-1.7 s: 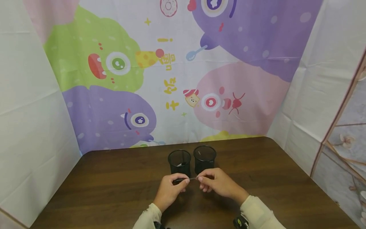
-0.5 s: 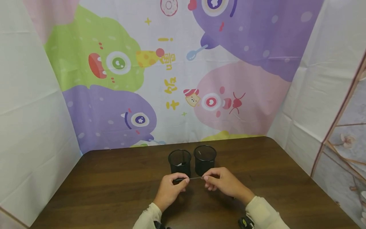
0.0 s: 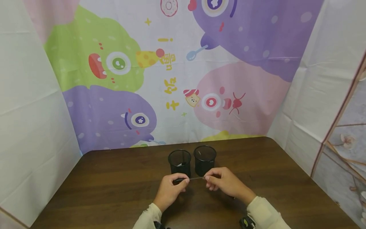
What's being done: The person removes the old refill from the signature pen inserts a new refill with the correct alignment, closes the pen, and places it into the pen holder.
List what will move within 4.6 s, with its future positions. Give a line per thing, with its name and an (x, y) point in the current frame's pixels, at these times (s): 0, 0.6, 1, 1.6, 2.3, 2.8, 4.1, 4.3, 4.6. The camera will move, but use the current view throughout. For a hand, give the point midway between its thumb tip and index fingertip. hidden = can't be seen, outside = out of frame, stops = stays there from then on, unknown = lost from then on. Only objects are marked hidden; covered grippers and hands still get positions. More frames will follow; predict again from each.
thin pen refill: (194, 178) (197, 177) (200, 177) (201, 176) (200, 175) (200, 176) (197, 182) stops
right hand: (202, 175) (205, 174) (208, 174) (209, 173) (205, 172) (203, 172) (203, 171) (204, 168) (207, 164)

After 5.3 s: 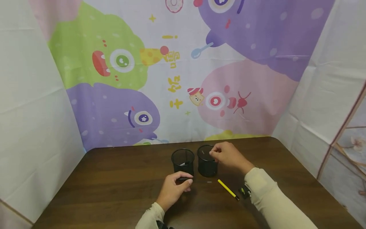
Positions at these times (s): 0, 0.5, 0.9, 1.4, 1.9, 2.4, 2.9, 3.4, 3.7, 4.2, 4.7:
thin pen refill: (205, 156) (205, 156) hidden hidden hidden hidden hidden (207, 155) (207, 154) (208, 152) (212, 150)
right hand: (208, 153) (203, 151) (201, 152) (201, 152) (202, 151) (204, 150) (205, 146) (205, 145) (205, 144) (208, 142) (213, 141)

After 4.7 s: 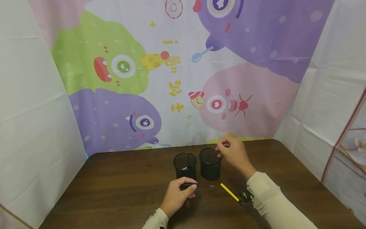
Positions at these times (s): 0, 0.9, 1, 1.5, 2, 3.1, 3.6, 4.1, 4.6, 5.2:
thin pen refill: (214, 153) (215, 157) (215, 158) (213, 163) (208, 170) (208, 172) (206, 175) (203, 180) (202, 181) (201, 182)
right hand: (214, 144) (218, 145) (218, 146) (217, 153) (212, 159) (211, 164) (212, 169) (211, 175) (209, 176) (208, 179)

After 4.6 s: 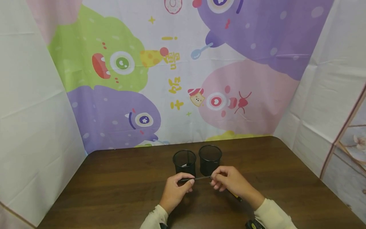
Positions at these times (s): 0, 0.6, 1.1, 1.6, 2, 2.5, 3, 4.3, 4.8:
yellow pen barrel: (232, 192) hidden hidden hidden hidden hidden hidden (231, 191) (227, 186)
right hand: (209, 173) (207, 176) (206, 178) (205, 180) (205, 180) (203, 181) (205, 181) (218, 181) (221, 184)

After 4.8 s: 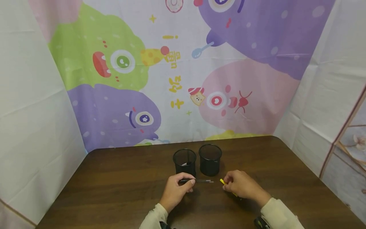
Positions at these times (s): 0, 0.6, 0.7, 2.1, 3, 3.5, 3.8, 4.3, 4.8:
yellow pen barrel: (226, 185) (228, 183) (228, 183) (225, 181) (220, 181) (218, 182) stops
right hand: (221, 183) (224, 182) (224, 181) (223, 180) (216, 180) (213, 181) stops

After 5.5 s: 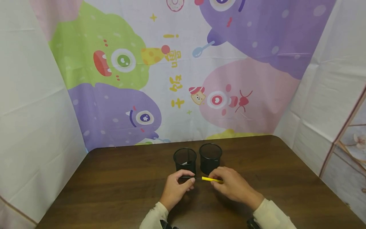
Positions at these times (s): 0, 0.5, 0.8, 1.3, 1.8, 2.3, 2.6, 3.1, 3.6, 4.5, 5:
yellow pen barrel: (214, 180) (210, 179) (208, 179) (208, 177) (206, 177) (206, 176) (205, 176) (206, 177) (203, 177) (203, 176) (206, 176)
right hand: (207, 178) (203, 177) stops

